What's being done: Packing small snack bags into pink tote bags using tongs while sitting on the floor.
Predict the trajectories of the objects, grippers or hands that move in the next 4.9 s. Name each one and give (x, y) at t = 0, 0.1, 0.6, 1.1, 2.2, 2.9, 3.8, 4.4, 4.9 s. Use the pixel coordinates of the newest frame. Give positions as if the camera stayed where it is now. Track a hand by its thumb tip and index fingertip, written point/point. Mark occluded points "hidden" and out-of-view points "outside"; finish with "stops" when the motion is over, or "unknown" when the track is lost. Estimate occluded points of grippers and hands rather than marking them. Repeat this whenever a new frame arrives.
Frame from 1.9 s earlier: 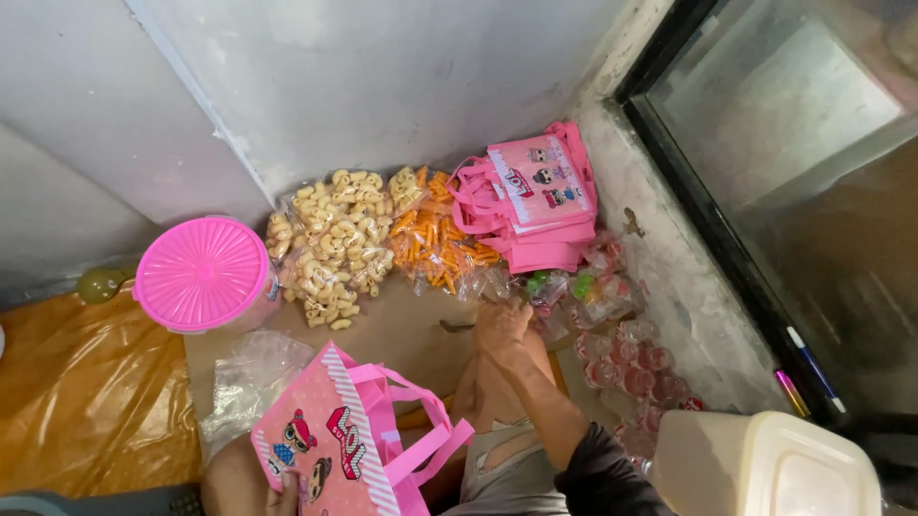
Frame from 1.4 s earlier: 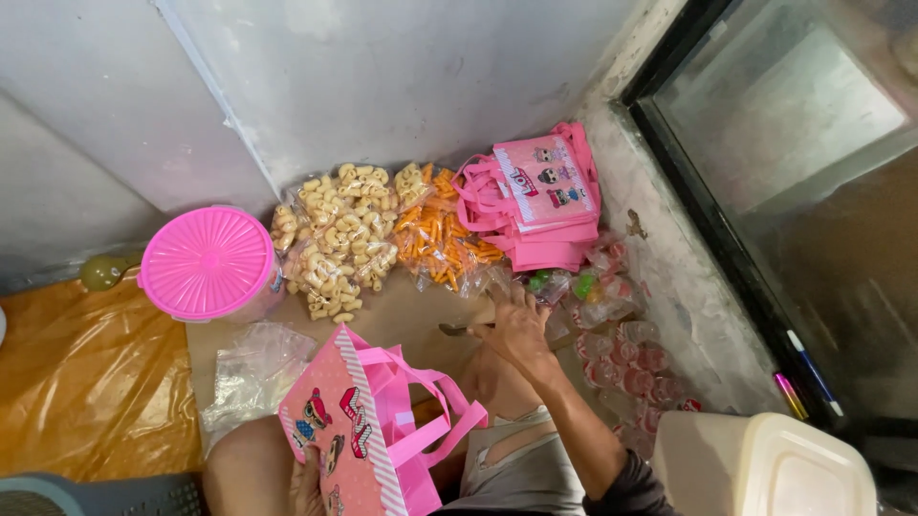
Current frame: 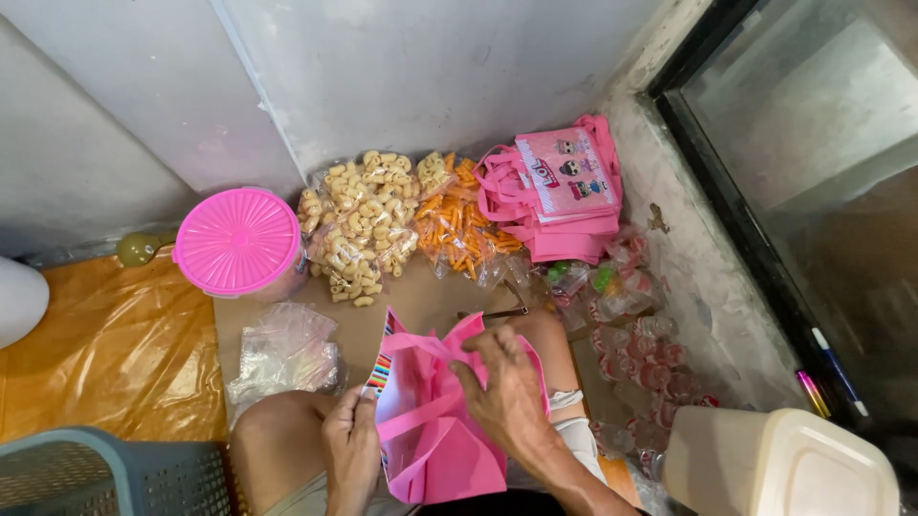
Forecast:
pink LOL tote bag: (448, 409) (436, 396) (426, 389) (454, 377) (435, 389) (416, 361) (414, 334) (405, 346) (407, 341)
metal tongs: (499, 305) (499, 305) (499, 305) (499, 305) (499, 305) (499, 305) (501, 294) (506, 292) (511, 269)
left hand: (368, 394)/(385, 390) (363, 393)/(379, 389) (380, 403)/(388, 386) (392, 410)/(397, 395) (337, 474)/(354, 477) (320, 396)/(321, 377) (398, 391)/(356, 342) (407, 412)/(345, 362) (412, 408)/(359, 351)
right hand: (453, 362)/(462, 356) (471, 359)/(482, 351) (427, 373)/(431, 372) (420, 433)/(386, 433) (487, 369)/(489, 372) (526, 320)/(524, 331) (499, 309)/(504, 282) (502, 323)/(505, 294) (537, 277)/(547, 280)

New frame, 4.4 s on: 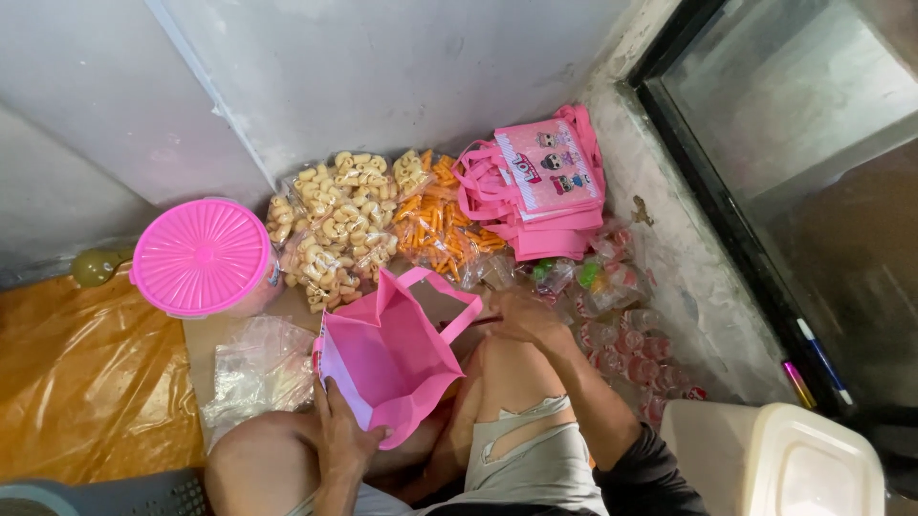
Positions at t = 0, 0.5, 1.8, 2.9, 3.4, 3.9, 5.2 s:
metal tongs: (488, 311) (492, 285) (568, 274) (402, 362) (437, 193) (421, 173) (414, 347)
small candy packet: (551, 274) (551, 274) (548, 272) (395, 347) stops
packet of pale puff snacks: (410, 172) (410, 172) (410, 172) (410, 172) (410, 172) (403, 172) (423, 365)
left hand: (392, 428)/(324, 380) (397, 423)/(338, 368) (395, 415)/(345, 363) (393, 423)/(346, 365) (394, 417)/(343, 365) (390, 418)/(342, 368) (385, 413)/(332, 366)
right hand: (487, 330)/(488, 300) (521, 280)/(531, 283) (571, 296)/(567, 278) (448, 374)/(446, 361) (470, 215)/(463, 201) (451, 199)/(442, 181) (458, 368)/(438, 338)

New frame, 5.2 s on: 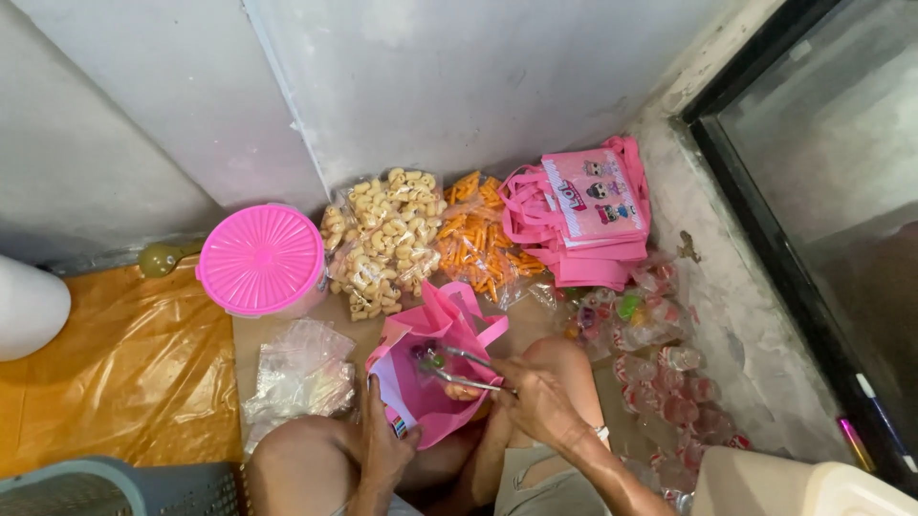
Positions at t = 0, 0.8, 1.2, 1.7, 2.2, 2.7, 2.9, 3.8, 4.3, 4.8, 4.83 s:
metal tongs: (470, 370) (498, 263) (520, 275) (525, 257) (540, 239) (471, 372) (469, 376) (552, 332) (527, 336) (530, 332) (535, 332)
packet of orange stick snacks: (480, 229) (480, 229) (480, 229) (487, 222) (495, 197) (420, 366) (416, 371) stops
right hand: (501, 393)/(483, 361) (510, 286)/(512, 276) (530, 292)/(531, 284) (535, 273)/(534, 273) (551, 267)/(551, 261) (504, 395)/(495, 382) (498, 395)/(487, 371) (555, 348)/(584, 347) (527, 339)/(556, 328) (538, 324)/(554, 316) (550, 319)/(553, 302)

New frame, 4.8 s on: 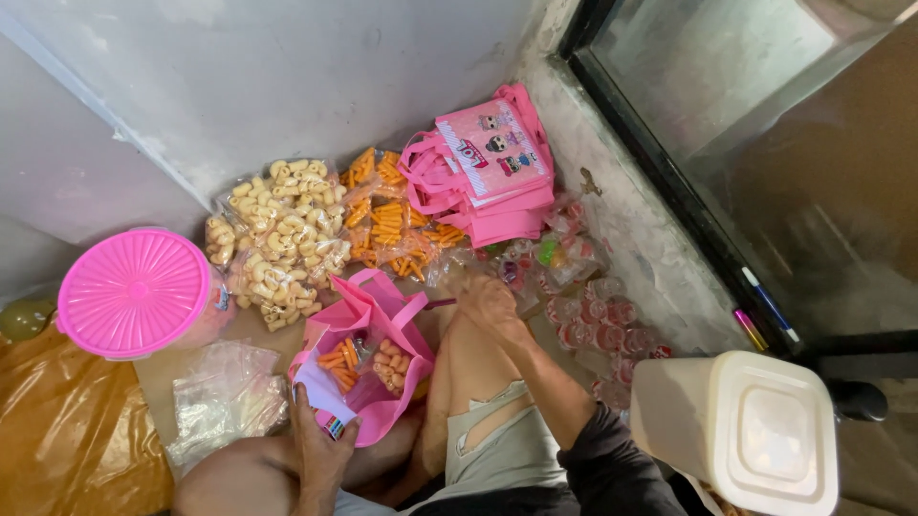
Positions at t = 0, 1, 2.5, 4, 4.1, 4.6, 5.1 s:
pink LOL tote bag: (363, 357) (361, 357) (351, 356) (344, 372) (344, 372) (341, 373) (344, 383)
small clear plastic drink: hidden (572, 400) (323, 336) hidden hidden hidden hidden
left hand: (358, 422)/(298, 384) (359, 419)/(297, 383) (346, 409)/(288, 383) (313, 404)/(302, 384) (315, 402)/(303, 384) (314, 403)/(308, 381) (312, 386)/(313, 401)
right hand: (460, 281)/(460, 264) (571, 402)/(584, 395) (387, 326)/(397, 307) (340, 387)/(320, 373) (336, 389)/(316, 376) (333, 393)/(308, 378) (381, 381)/(384, 348)

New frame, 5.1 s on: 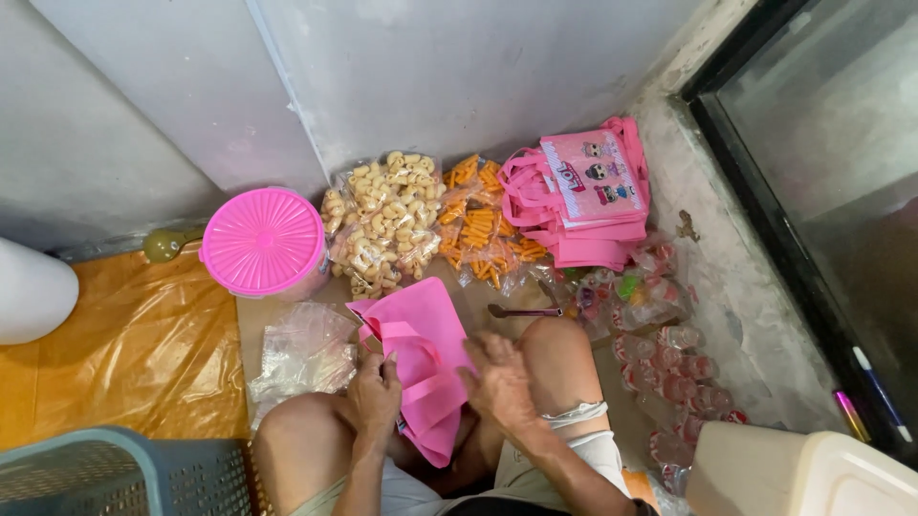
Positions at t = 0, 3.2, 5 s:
metal tongs: (529, 308) (508, 300) (599, 230)
right hand: (459, 367)/(467, 337) (529, 299)/(541, 301) (608, 264)/(618, 238)

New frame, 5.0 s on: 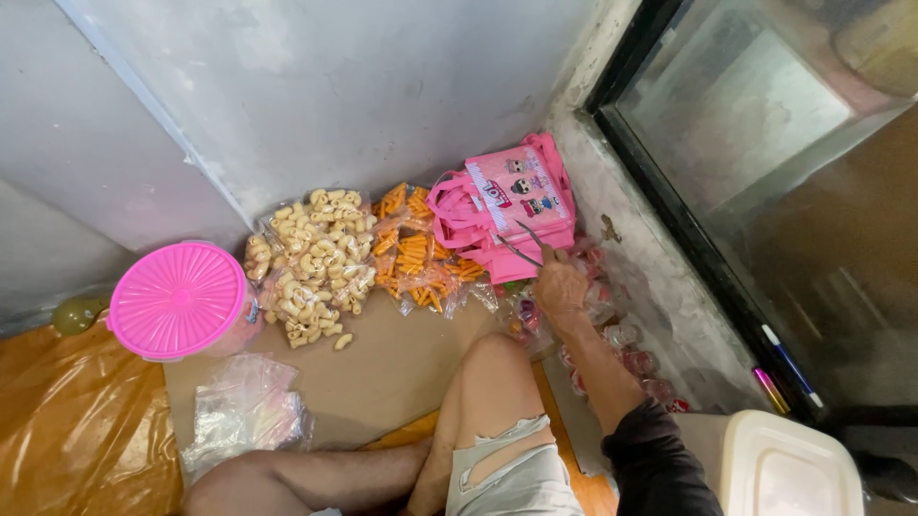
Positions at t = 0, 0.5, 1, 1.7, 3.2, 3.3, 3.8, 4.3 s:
metal tongs: (525, 247) (533, 241) (510, 244) (457, 389) (467, 330) stops
pink LOL tote bag: (511, 191) (512, 192) (481, 220) (360, 448) (372, 433) (371, 434) (365, 434) (376, 433)
right hand: (540, 277)/(546, 251) (549, 269)/(550, 248) (535, 273)/(531, 255) (490, 406)/(472, 372) (355, 426)/(361, 413) (355, 424)/(361, 411) (357, 433)/(360, 425) (362, 420)/(370, 424)

